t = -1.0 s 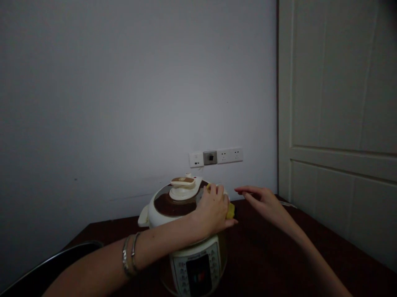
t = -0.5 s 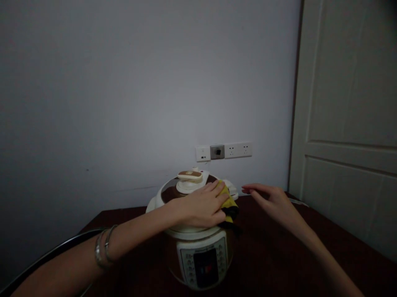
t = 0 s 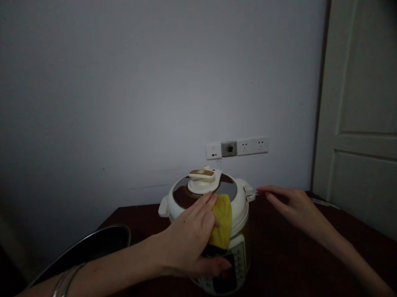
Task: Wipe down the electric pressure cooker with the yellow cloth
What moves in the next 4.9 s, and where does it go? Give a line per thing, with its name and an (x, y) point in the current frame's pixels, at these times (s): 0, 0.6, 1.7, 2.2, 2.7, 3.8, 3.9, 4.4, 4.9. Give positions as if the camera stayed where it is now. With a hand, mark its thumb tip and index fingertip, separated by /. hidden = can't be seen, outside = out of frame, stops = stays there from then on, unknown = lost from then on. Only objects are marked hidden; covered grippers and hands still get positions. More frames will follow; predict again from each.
yellow cloth with black trim: (220, 221) (198, 218) hidden (196, 168) (186, 177) (196, 168) (199, 168) (187, 174) (175, 195)
left hand: (228, 267)/(219, 221) (186, 231)/(195, 202) unknown
right hand: (266, 194)/(255, 193) (239, 206)/(231, 189) stops

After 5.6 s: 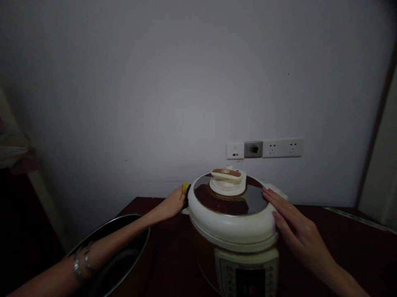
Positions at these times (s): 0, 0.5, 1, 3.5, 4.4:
yellow cloth with black trim: (185, 191) (185, 193) hidden hidden (234, 193)
right hand: (273, 216)/(264, 195) (273, 216)/(264, 195) (274, 217)/(264, 196) (272, 216)/(262, 195) (248, 204)/(236, 180)

